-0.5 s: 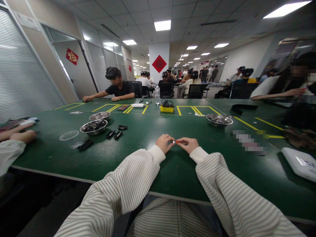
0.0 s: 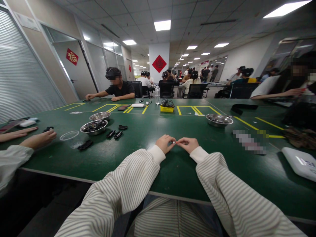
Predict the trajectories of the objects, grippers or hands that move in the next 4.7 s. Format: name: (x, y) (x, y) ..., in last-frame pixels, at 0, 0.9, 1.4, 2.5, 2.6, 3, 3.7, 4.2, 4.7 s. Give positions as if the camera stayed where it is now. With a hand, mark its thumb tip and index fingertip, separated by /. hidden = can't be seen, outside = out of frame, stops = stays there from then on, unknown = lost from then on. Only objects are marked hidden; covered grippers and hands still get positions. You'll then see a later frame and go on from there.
small dark connector with metal tip: (172, 142) hidden hidden hidden hidden (163, 140) (172, 145) stops
left hand: (175, 144)/(175, 141) (142, 131)/(143, 129) (143, 131)/(141, 128) (144, 133)/(142, 128) (141, 132)/(139, 130) (164, 141)/(163, 140) (175, 148)/(174, 146) stops

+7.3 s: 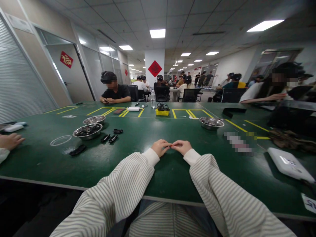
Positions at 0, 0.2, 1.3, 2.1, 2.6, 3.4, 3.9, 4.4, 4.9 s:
small dark connector with metal tip: (167, 147) (167, 146) hidden hidden (134, 134) (154, 142) (166, 146) stops
small orange cap: (170, 146) (171, 145) hidden hidden hidden (175, 150) (171, 147) stops
left hand: (170, 148)/(172, 145) (169, 147)/(172, 144) (136, 134)/(138, 133) (144, 135)/(144, 134) (177, 151)/(175, 146) (155, 144)/(156, 139) (168, 150)/(170, 145) stops
right hand: (172, 147)/(172, 147) (172, 147)/(172, 146) (173, 148)/(170, 147) (173, 148)/(170, 148) (178, 143)/(175, 143) (175, 152)/(174, 150) (172, 149)/(169, 147) stops

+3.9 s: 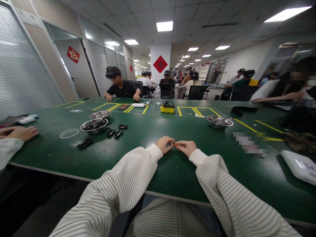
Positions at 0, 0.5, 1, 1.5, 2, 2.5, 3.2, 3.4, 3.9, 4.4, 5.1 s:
small dark connector with metal tip: (171, 144) (171, 144) (172, 144) (172, 143) (172, 145) (159, 139) (145, 132) (142, 131) (142, 131) (151, 135) (174, 143)
small orange cap: (176, 144) (175, 145) (175, 144) (175, 143) (175, 145) hidden hidden hidden (182, 148) (182, 146) (178, 143)
left hand: (172, 147)/(174, 143) (173, 147)/(175, 143) (174, 146)/(175, 143) (174, 145)/(176, 142) (174, 146)/(176, 144) (144, 130)/(144, 129) (149, 131)/(149, 130) (163, 135)/(162, 134) (175, 144)/(174, 139) (152, 135)/(153, 132) (173, 146)/(176, 142)
right hand: (177, 147)/(174, 145) (177, 147)/(176, 145) (177, 146)/(176, 144) (176, 146)/(176, 144) (176, 146)/(176, 146) (177, 147)/(176, 149) (176, 148)/(175, 149) (179, 144)/(177, 145) (183, 141)/(182, 141) (181, 149)/(180, 147) (179, 146)/(176, 144)

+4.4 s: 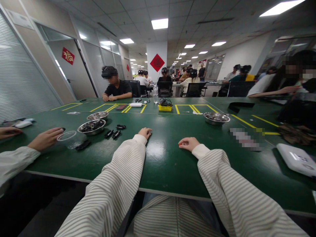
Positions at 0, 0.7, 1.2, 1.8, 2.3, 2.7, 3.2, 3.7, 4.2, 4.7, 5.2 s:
small dark connector with metal tip: (150, 134) (172, 141) (171, 142) hidden hidden hidden hidden (133, 129) (149, 135) (169, 143) (167, 144)
small orange cap: (180, 144) (176, 141) (175, 142) hidden hidden hidden hidden hidden (175, 146) (176, 145) (172, 146)
left hand: (150, 134)/(151, 132) (171, 144)/(174, 140) (173, 144)/(174, 141) (170, 143)/(173, 141) (135, 129)/(137, 128) (135, 129)/(135, 125) (145, 128)/(144, 128) (176, 147)/(174, 142) (140, 131)/(142, 130) (169, 146)/(172, 140) (170, 148)/(169, 145)

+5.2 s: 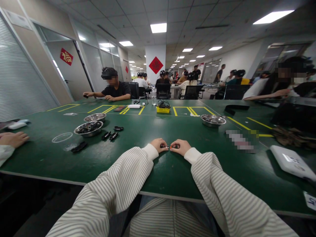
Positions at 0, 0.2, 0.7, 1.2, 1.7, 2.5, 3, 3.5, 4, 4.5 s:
small dark connector with metal tip: (164, 146) (164, 146) (165, 147) (166, 146) hidden hidden hidden (135, 131) (145, 135) (157, 139)
left hand: (168, 150)/(166, 147) (168, 150)/(167, 147) (169, 149)/(168, 147) (170, 150)/(169, 147) (168, 146)/(169, 144) (139, 131)/(139, 129) (142, 131)/(142, 130) (172, 147)/(173, 146) (143, 132)/(142, 128) (157, 141)/(160, 137)
right hand: (171, 150)/(171, 147) (173, 148)/(170, 147) (172, 148)/(170, 144) (172, 148)/(171, 145) (172, 146)/(172, 145) (173, 147)/(171, 147) (173, 147)/(171, 147) (177, 143)/(174, 142) (175, 148)/(174, 146) (174, 148)/(173, 147)

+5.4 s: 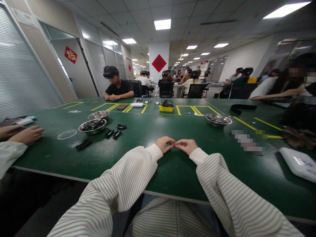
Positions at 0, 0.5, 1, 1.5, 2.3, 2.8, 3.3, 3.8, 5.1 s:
small dark connector with metal tip: (170, 144) (170, 145) hidden hidden (137, 130) (137, 130) (151, 136) (168, 143) hidden
left hand: (172, 147)/(175, 143) (170, 145)/(173, 144) (139, 130)/(140, 129) (140, 130)/(140, 127) (174, 145)/(177, 142) (173, 145)/(174, 140) (140, 131)/(140, 129) (168, 145)/(171, 140) (142, 130)/(142, 129)

